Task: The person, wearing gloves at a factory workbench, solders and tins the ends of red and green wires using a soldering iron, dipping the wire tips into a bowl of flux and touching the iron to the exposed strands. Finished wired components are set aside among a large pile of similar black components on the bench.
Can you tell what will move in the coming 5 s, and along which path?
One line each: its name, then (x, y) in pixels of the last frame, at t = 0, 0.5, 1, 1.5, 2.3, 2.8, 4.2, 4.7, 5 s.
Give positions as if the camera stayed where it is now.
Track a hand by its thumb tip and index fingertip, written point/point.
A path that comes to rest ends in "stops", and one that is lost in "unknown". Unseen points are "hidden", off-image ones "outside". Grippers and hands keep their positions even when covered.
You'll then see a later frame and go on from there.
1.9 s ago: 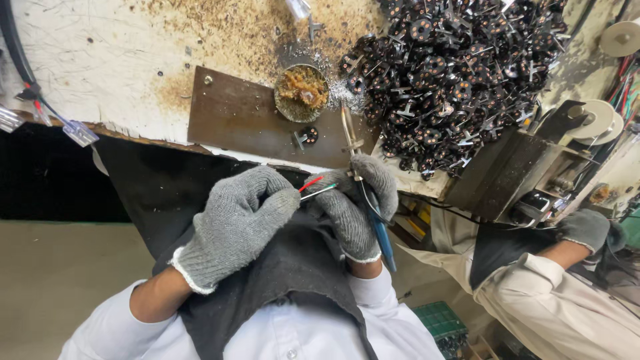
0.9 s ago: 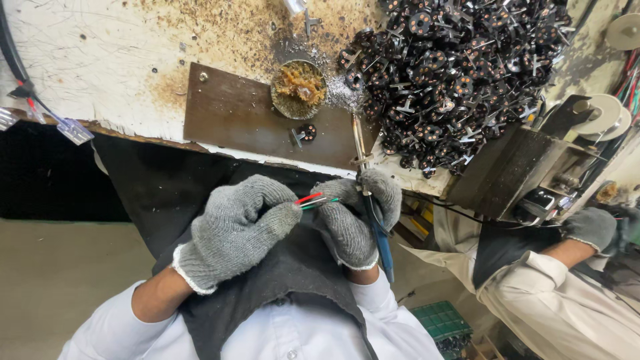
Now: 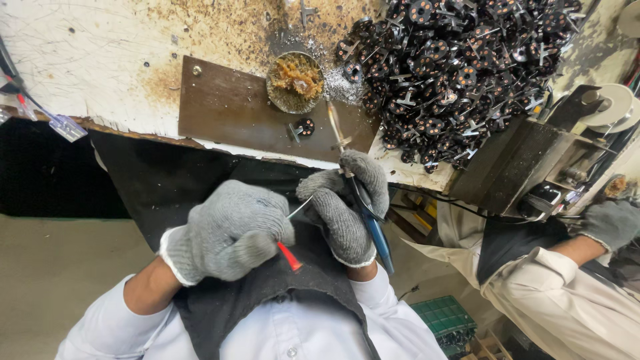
soldering iron with blue handle: (358, 194) (361, 200) (359, 170) (326, 176) (348, 206) (352, 205) (350, 200) (346, 202) (352, 198)
bunch of red, green and white wires: (286, 226) (294, 188) (281, 117) (273, 144) (272, 156) stops
left hand: (283, 239)/(289, 228) (290, 188)/(285, 180) (290, 101)/(280, 104) (275, 141)/(268, 131) (284, 159)/(272, 149) (288, 159)/(271, 153) stops
right hand: (319, 197)/(350, 157) (323, 182)/(367, 159) (330, 145)/(359, 134) (306, 155)/(324, 140) (324, 192)/(328, 177) (323, 200)/(326, 185) (322, 186)/(322, 176) (323, 188)/(325, 175) (327, 187)/(322, 176)

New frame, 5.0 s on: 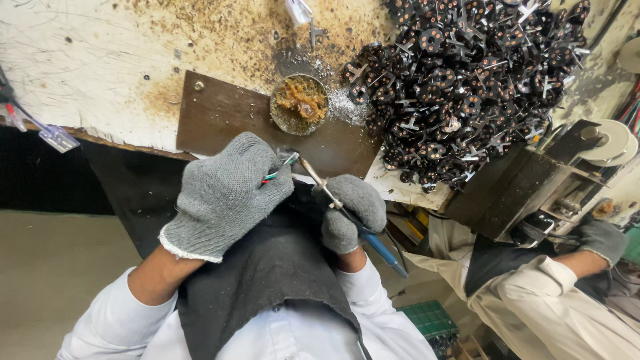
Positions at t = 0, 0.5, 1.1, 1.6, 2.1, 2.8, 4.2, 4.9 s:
soldering iron with blue handle: (349, 217) (386, 195) (350, 208) (332, 203) (389, 217) (360, 215) stops
right hand: (324, 205)/(320, 192) (397, 186)/(414, 183) (344, 198)/(366, 170) (313, 216)/(352, 164) (371, 207)/(355, 174) (334, 201)/(337, 187) (330, 206)/(329, 191) (333, 206)/(327, 191)

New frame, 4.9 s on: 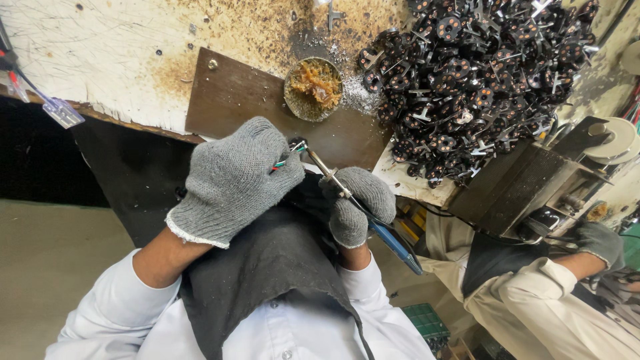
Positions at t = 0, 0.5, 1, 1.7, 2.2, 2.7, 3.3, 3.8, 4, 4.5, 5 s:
soldering iron with blue handle: (360, 208) (362, 206) (362, 207) (377, 189) (333, 203) (377, 208) (356, 209) (360, 200) (361, 198) (369, 200) (385, 190)
bunch of red, green and white wires: (282, 162) (283, 162) (283, 162) (284, 159) (281, 163) (279, 171) (309, 186) (304, 194) (313, 191) (310, 191) (311, 198)
round black connector with metal T-pin: (298, 145) (298, 145) (298, 145) (298, 145) (294, 153) (291, 161) (317, 167) (317, 177) (321, 175) (314, 174) (312, 183)
left hand: (298, 168)/(277, 159) (297, 165)/(277, 160) (297, 165)/(277, 159) (298, 157)/(280, 159) (294, 163)/(278, 158) (279, 185)/(284, 172) (292, 200)/(306, 181) (306, 211)/(303, 195) (307, 213)/(307, 199) (308, 212)/(304, 202) (305, 211)/(298, 203)
right hand: (335, 199)/(330, 185) (339, 197)/(338, 179) (337, 197)/(335, 180) (354, 189)/(376, 170) (325, 192)/(348, 156) (351, 187)/(371, 169) (319, 204)/(370, 186) (315, 200)/(331, 177) (316, 202)/(356, 174) (320, 206)/(320, 196) (354, 180)/(396, 151)

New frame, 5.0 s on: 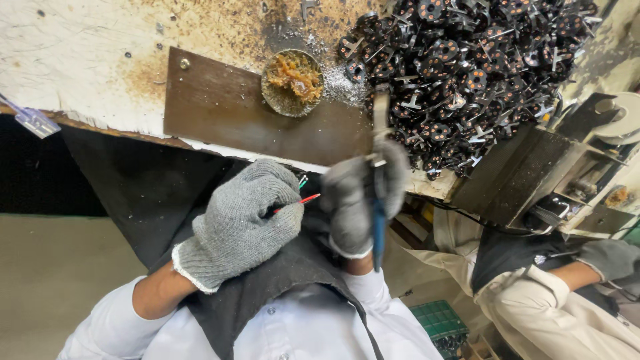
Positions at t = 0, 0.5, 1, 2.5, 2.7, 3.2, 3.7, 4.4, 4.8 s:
soldering iron with blue handle: (379, 182) (369, 174) (359, 181) (361, 174) (361, 172) (353, 174) (353, 175) (356, 175) (378, 175)
bunch of red, green and white wires: (301, 194) (276, 120) (260, 117) (265, 134) (260, 149) (278, 120) (278, 119) (275, 149) (261, 159)
round black connector with metal T-pin: (302, 179) (289, 132) (279, 124) (276, 139) (270, 153) (289, 128) (290, 128) (289, 150) (272, 159)
round tin of amber flux: (292, 83) (292, 83) (292, 83) (290, 78) (285, 83) (284, 65) (288, 69) (289, 83) (285, 86)
left hand: (295, 208)/(287, 200) (270, 126)/(260, 131) (286, 128)/(267, 135) (257, 142)/(247, 136) (254, 152)/(244, 143) (276, 122)/(261, 114) (277, 123)/(258, 120) (277, 154)/(258, 156) (260, 169)/(250, 165)
right hand: (345, 174)/(389, 140) (338, 164)/(378, 144) (332, 166)/(356, 154) (346, 156)/(347, 135) (346, 157)/(345, 137) (336, 157)/(339, 134) (335, 156)/(333, 134) (341, 156)/(344, 131) (358, 170)/(379, 137)

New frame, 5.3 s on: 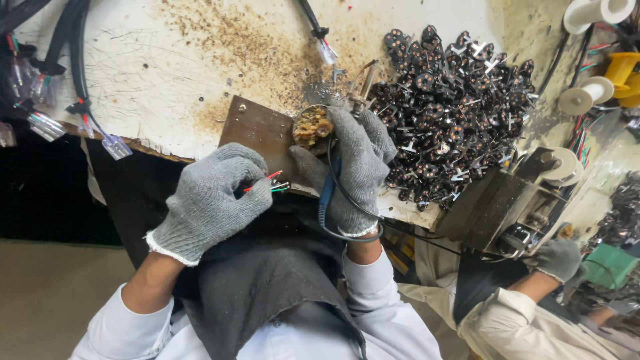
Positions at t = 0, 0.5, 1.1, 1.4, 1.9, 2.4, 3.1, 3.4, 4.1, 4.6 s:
soldering iron with blue handle: (343, 140) (330, 161) (337, 163) (368, 191) (350, 209) (331, 203) (336, 207) (321, 204) (331, 201) (330, 201)
bunch of red, green and white wires: (270, 182) (270, 181) (267, 189) (269, 188) (293, 177) (302, 171) (302, 169) (299, 170) (293, 171) (289, 173)
round black connector with metal T-pin: (283, 186) (282, 186) (279, 196) (280, 196) (303, 180) (316, 182) (314, 184) (309, 178) (299, 165) (298, 167)
round tin of amber flux: (315, 129) (307, 146) (310, 151) (314, 120) stops
left hand: (267, 185)/(256, 180) (268, 189)/(259, 178) (263, 194)/(254, 185) (265, 196)/(258, 189) (287, 182)/(281, 176) (292, 168)/(287, 162) (296, 164)/(287, 163) (291, 172)/(288, 174) (291, 177)/(285, 167) (293, 181)/(283, 174)
right hand: (295, 150)/(332, 109) (291, 168)/(316, 137) (301, 170)/(324, 135) (324, 176)/(359, 158) (309, 199)/(337, 178) (295, 190)/(323, 175) (293, 198)/(330, 183) (296, 191)/(320, 180) (302, 181)/(314, 175) (303, 180)/(313, 176)

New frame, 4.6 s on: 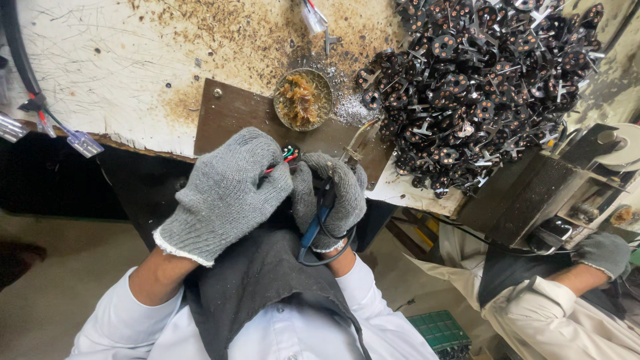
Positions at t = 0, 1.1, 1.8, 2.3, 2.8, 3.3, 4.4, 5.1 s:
soldering iron with blue handle: (331, 190) (348, 228) (347, 230) (348, 226) (353, 224) (341, 226) (358, 221) (359, 220)
left hand: (286, 170)/(274, 163) (286, 177)/(276, 169) (290, 181)/(280, 171) (290, 179)/(277, 170) (291, 176)/(277, 172) (293, 179)/(279, 172) stops
right hand: (301, 167)/(310, 162) (327, 215)/(324, 200) (323, 213)/(324, 196) (325, 209)/(324, 195) (330, 209)/(328, 194) (322, 215)/(323, 198) (337, 216)/(333, 201) (335, 207)/(334, 197)

